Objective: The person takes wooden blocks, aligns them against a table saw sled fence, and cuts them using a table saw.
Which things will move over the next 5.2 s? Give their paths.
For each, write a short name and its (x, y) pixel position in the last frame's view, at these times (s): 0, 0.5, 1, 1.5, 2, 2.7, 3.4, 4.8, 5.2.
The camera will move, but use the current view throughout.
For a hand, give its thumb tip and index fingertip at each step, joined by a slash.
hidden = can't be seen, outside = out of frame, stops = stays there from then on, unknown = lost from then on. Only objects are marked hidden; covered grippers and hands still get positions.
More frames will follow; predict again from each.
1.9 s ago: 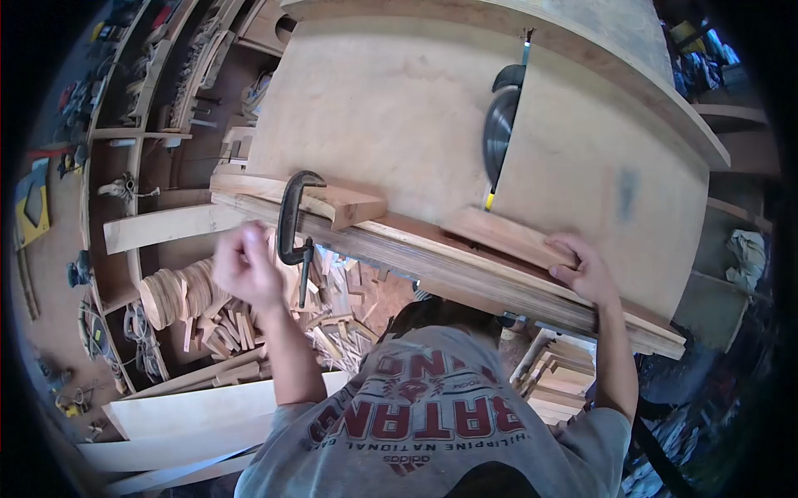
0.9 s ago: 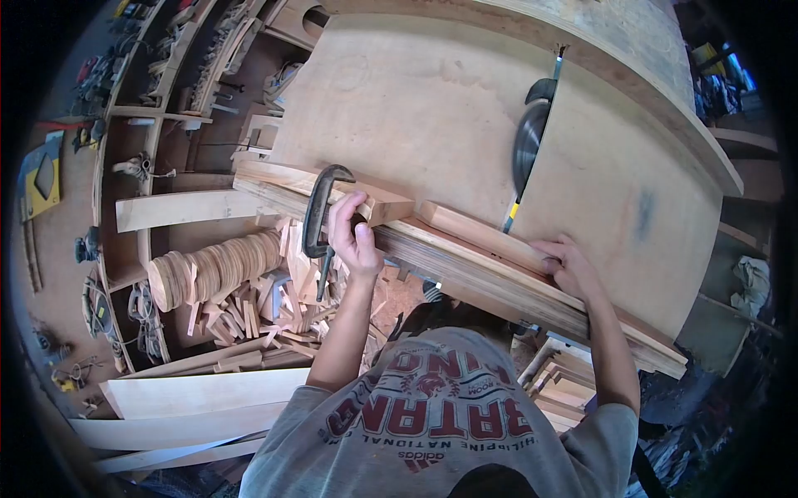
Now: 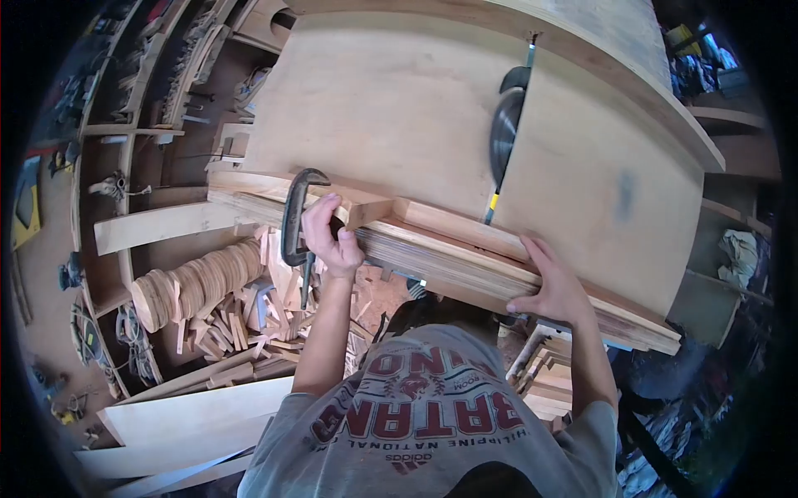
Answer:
plywood table saw sled with clamped stop: (471, 167) (473, 165) (475, 159) (480, 151) (487, 114) (496, 73) (493, 107) (470, 161) (470, 161)
long wooden block: (461, 229) (461, 229) (461, 227) (467, 215) (479, 178) (498, 124) (486, 179) (502, 239) (498, 239)
left hand: (348, 227)/(335, 198) (339, 217)/(334, 192) (339, 217)/(336, 192) (339, 196)/(339, 175) (355, 142)/(354, 126) (381, 80)/(376, 66) (400, 152)/(363, 133) (335, 143)/(348, 132) (339, 147)/(360, 131)
right hand: (511, 307)/(525, 235) (523, 310)/(518, 250) (525, 305)/(518, 256) (529, 294)/(522, 244) (543, 254)/(536, 205) (563, 196)/(552, 151) (542, 247)/(537, 205) (533, 259)/(534, 249) (528, 258)/(528, 250)

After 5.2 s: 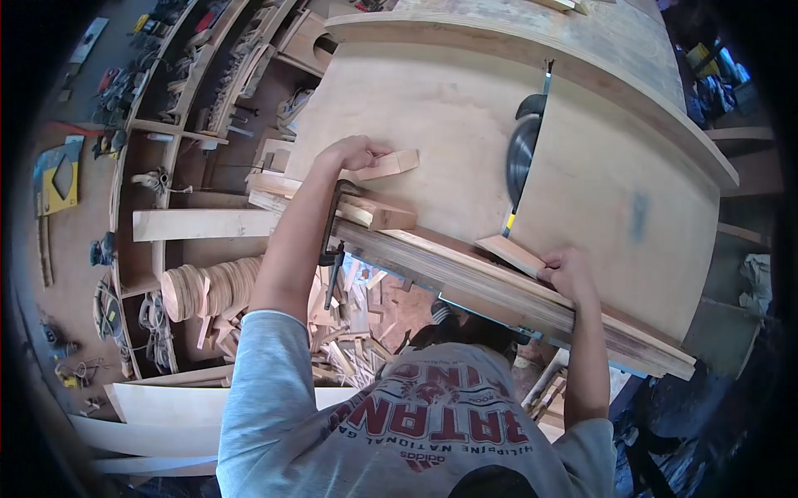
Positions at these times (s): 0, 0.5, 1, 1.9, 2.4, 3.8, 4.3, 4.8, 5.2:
long wooden block: (512, 255) (510, 256) (518, 238) (373, 242) (370, 233) (403, 250) (360, 289) hidden hidden
short cut wooden piece: (387, 164) (382, 142) (341, 152) (343, 236) (333, 232) (348, 284) (360, 261) hidden hidden
left hand: (372, 164)/(392, 152) (379, 146)/(381, 138) (309, 148)/(364, 122) (335, 230)/(367, 202) (331, 226)/(363, 202) (313, 267)/(347, 260) (329, 284)/(368, 259) (343, 342)/(361, 321) (436, 400)/(443, 389)
right hand: (541, 274)/(541, 266) (536, 272)/(543, 263) (527, 288)/(538, 233) (390, 303)/(401, 258) (398, 300)/(399, 245) (415, 300)/(426, 250) (363, 336)/(368, 283) (498, 118)/(490, 65) (469, 438)/(463, 433)

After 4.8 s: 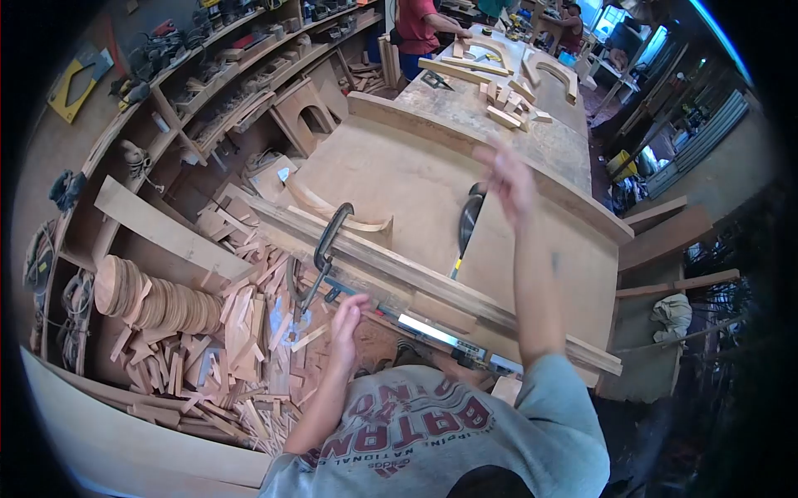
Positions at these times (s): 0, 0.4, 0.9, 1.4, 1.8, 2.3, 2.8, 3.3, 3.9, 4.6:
long pinkish wooden block: hidden hidden (515, 466) (517, 464) (545, 459) (500, 404) (490, 346) (513, 286) (470, 291) (467, 291)
left hand: (352, 305)/(365, 295) (405, 401)/(408, 394) (419, 428)/(417, 414) (472, 449)/(469, 436) (502, 453)/(506, 439) (499, 396)/(503, 377) (454, 338)/(473, 312) (418, 283)/(423, 271) (422, 262)/(426, 257) (436, 264)/(437, 265)
right hand: (495, 156)/(488, 141) (445, 428)/(436, 429) (476, 473)/(477, 470) (487, 458)/(492, 451) (542, 465)/(550, 452) (498, 437)/(523, 403) (503, 380)/(513, 359) (532, 291)/(520, 273) (497, 295)/(488, 270) (499, 297)/(486, 280)

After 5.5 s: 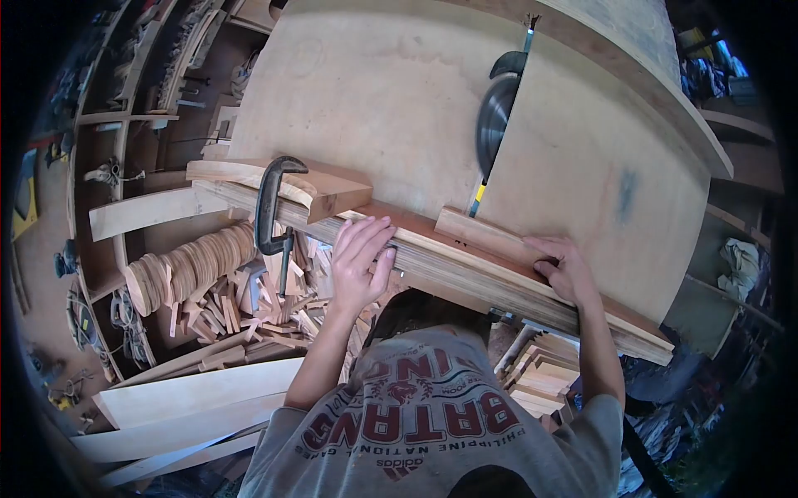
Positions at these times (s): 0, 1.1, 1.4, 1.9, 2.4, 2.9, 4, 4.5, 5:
plywood table saw sled with clamped stop: (461, 149) (468, 141) (469, 119) (483, 84) (491, 57) (496, 48) (465, 149) stops
long pinkish wooden block: (496, 240) (506, 242) (515, 220) (526, 176) (533, 135) (539, 112) (511, 238) (513, 233) (489, 227)
small wooden end offcut: hidden hidden hidden hidden hidden hidden (434, 204) (89, 226) hidden
left hand: (389, 249)/(391, 230) (323, 223)/(303, 177) (334, 186)/(315, 145) (354, 116)/(341, 86) (389, 68)/(365, 42) (402, 46)/(376, 34) (422, 189)/(414, 182) (118, 275)/(129, 281) (333, 253)/(333, 252)
right hand: (539, 267)/(528, 240) (525, 310)/(518, 257) (537, 288)/(529, 234) (557, 246)/(547, 190) (574, 205)/(561, 156) (576, 180)/(561, 135) (570, 264)/(572, 253) (574, 268)/(582, 249) (554, 263)/(559, 251)

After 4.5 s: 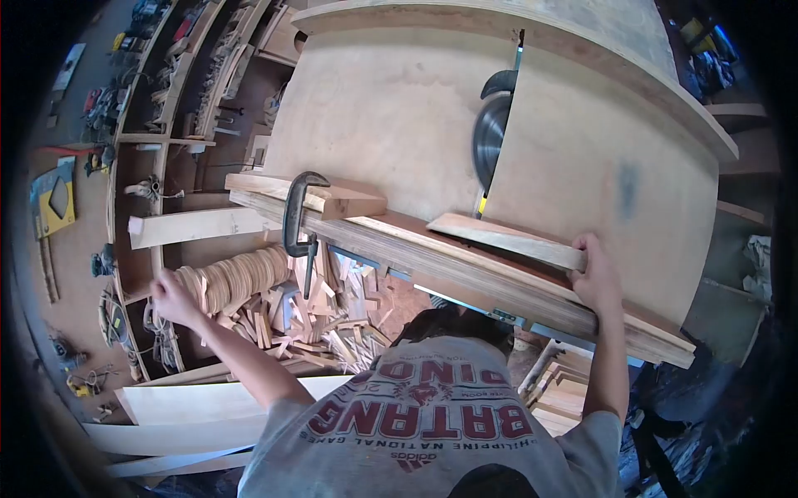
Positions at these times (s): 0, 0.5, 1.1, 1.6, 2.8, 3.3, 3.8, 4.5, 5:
plywood table saw sled with clamped stop: (469, 167) (469, 167) (469, 167) (469, 167) (469, 167) (468, 163) (475, 122) (486, 80) (488, 65)
long pinkish wooden block: (511, 240) (493, 239) (472, 233) (460, 229) (468, 231) (456, 226) (471, 187) (488, 142) (491, 121)
left hand: (159, 269)/(169, 276) (343, 257)/(344, 256) (358, 250)/(355, 246) (405, 271)/(400, 231) (397, 269)/(406, 217) (335, 230)/(319, 185) (358, 169)/(340, 135) (384, 110)/(357, 86) (392, 84)/(367, 71)
right hand: (573, 271)/(579, 252) (556, 269)/(561, 257) (542, 259)/(527, 237) (529, 255)/(514, 234) (524, 315)/(520, 254) (527, 309)/(517, 254) (543, 267)/(530, 213) (561, 217)/(543, 169) (570, 194)/(549, 156)

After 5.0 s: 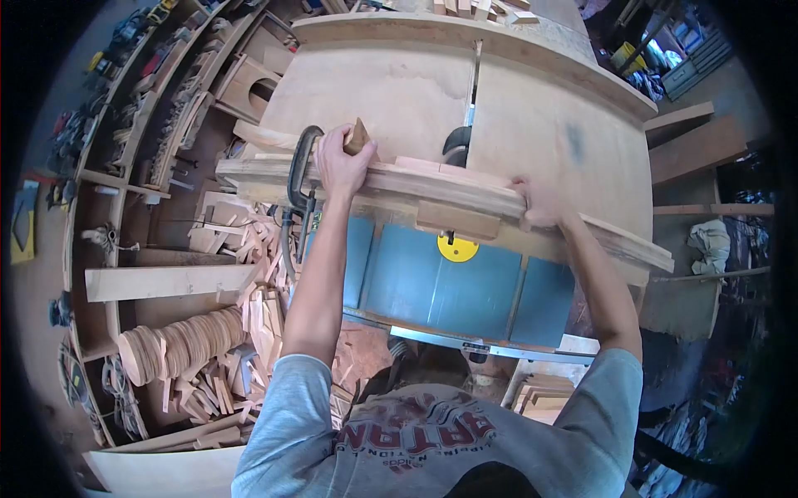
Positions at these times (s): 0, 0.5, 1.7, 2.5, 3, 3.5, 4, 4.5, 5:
plywood table saw sled with clamped stop: (446, 122) (433, 208) (432, 209) (432, 209) (432, 209) (432, 209) (433, 207) (438, 183) (443, 155)
long pinkish wooden block: (455, 173) (459, 271) (453, 267) (421, 262) (411, 259) (409, 261) (409, 263) (416, 237) (423, 203)
short pinkish beveled wooden piece: hidden (399, 259) (325, 185) (325, 170) stops
left hand: (372, 142)/(349, 128) (400, 292)/(393, 257) (315, 191)/(320, 180) (402, 288)/(402, 241) (383, 303)/(401, 247) (375, 304)/(397, 250) (373, 300)/(394, 258) (377, 273)/(400, 233) (383, 238)/(406, 200)
right hand: (527, 228)/(505, 199) (503, 325)/(487, 281) (496, 281)/(490, 273) (448, 272)/(442, 254) (436, 271)/(438, 252) (523, 331)/(530, 287) (526, 324)/(532, 298) (535, 303)/(538, 276) (539, 268)/(543, 239)

